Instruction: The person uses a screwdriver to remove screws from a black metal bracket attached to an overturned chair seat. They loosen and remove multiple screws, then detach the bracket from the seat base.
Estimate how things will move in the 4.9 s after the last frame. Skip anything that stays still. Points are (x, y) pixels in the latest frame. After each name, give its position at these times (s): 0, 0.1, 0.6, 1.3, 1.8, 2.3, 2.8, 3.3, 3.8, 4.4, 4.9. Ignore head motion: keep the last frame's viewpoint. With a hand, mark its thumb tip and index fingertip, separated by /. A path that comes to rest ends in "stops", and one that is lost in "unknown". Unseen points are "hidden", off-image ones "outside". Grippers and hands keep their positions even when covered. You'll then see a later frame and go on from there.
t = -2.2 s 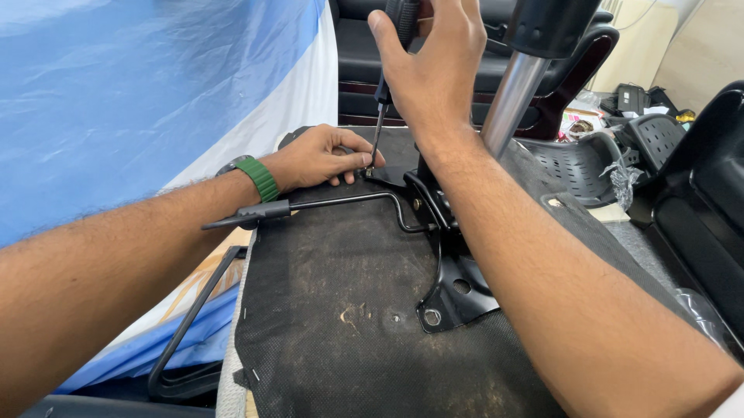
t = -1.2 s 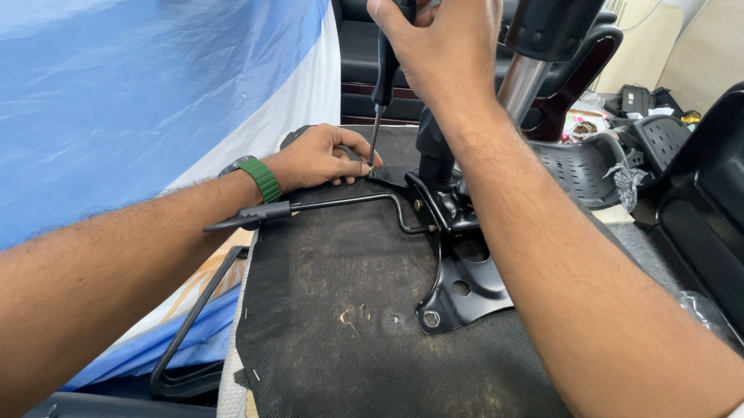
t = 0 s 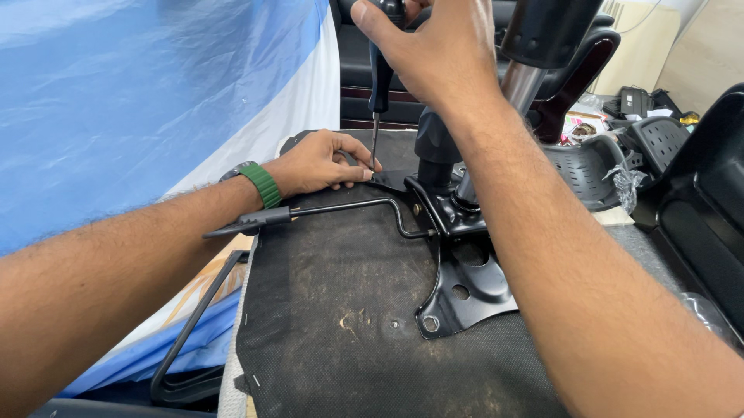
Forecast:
right hand: (372, 16)/(406, 31) (371, 13)/(404, 26) (384, 15)/(405, 23) (389, 4)/(401, 12) (381, 20)/(405, 28) (377, 23)/(409, 3) (375, 21)/(397, 17) (372, 32)/(395, 41) (371, 51)/(404, 27) (375, 52)/(412, 21) (378, 49)/(415, 14)

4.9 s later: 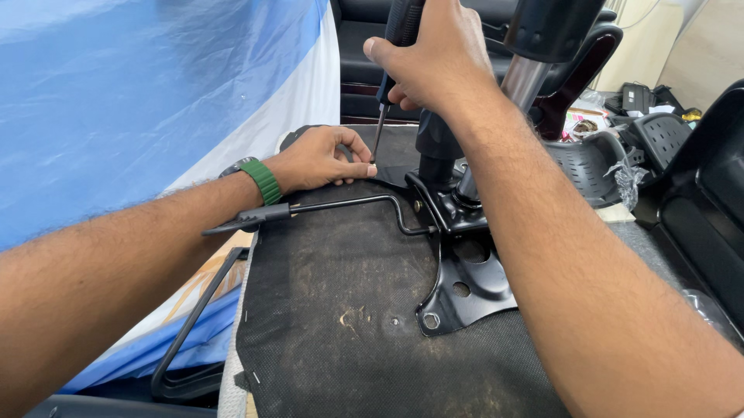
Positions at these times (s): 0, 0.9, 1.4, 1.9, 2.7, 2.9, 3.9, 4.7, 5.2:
large black-handled screwdriver: (391, 74) (391, 78) (391, 66) (309, 76) (20, 331) (45, 373) (108, 363) (110, 363) (116, 362)
small metal screw: (371, 167) (369, 166) (364, 138) (275, 128) (8, 311) (9, 368) outside hidden hidden
left hand: (372, 174)/(362, 167) (366, 165)/(371, 156) (360, 141)/(360, 142) (267, 123)/(280, 130) outside/(16, 318) outside/(9, 379) outside outside outside
right hand: (380, 42)/(417, 8) (378, 52)/(414, 13) (385, 1)/(407, 23) (288, 12)/(330, 16) outside/(7, 316) (22, 412)/(56, 350) (85, 400)/(119, 347) (88, 397)/(123, 348) (92, 397)/(126, 345)

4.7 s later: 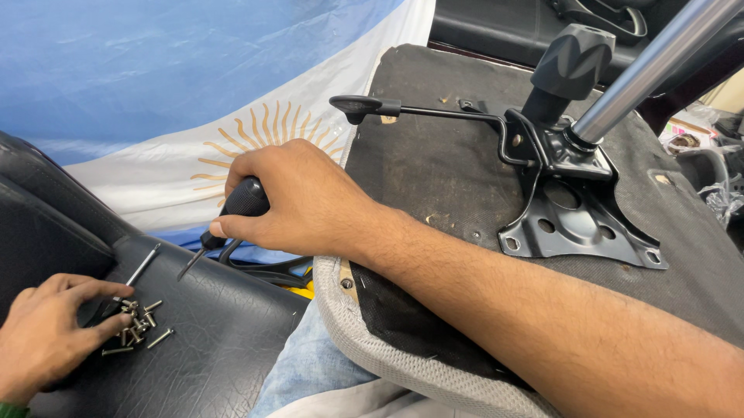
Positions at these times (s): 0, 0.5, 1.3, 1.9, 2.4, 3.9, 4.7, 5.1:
large black-handled screwdriver: (235, 214) (238, 214) (238, 212) (239, 212) (240, 215) (346, 141) (590, 93) (631, 104)
pile of metal screws: (137, 324) (136, 326) (116, 330) (115, 325) (117, 324) (141, 348) hidden hidden
left hand: (128, 319)/(125, 293) (162, 334)/(162, 315) (120, 390)/(119, 298) (116, 351)/(123, 294) (112, 349)/(121, 295) (266, 162)/(263, 130) (488, 162)/(484, 141) (593, 151)/(542, 161)
right hand: (218, 233)/(243, 206) (221, 235)/(245, 205) (219, 235)/(244, 204) (220, 235)/(243, 203) (222, 236)/(244, 204) (323, 118)/(358, 129) (700, 13)/(625, 63) outside/(707, 61)

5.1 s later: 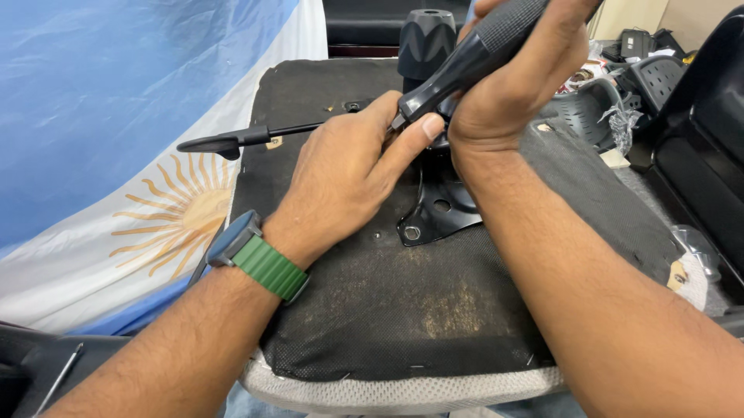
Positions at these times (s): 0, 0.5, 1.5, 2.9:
large black-handled screwdriver: (453, 72) (437, 101) (406, 102) (452, 123)
black metal chair bracket with lever and gas cylinder: (442, 157) (457, 145) (457, 139) hidden
left hand: (434, 124)/(406, 142) (423, 140)/(400, 177) (402, 135)/(361, 191) (426, 163)/(379, 195)
right hand: outside/(505, 17) (530, 2)/(452, 45) (460, 5)/(467, 59) unknown

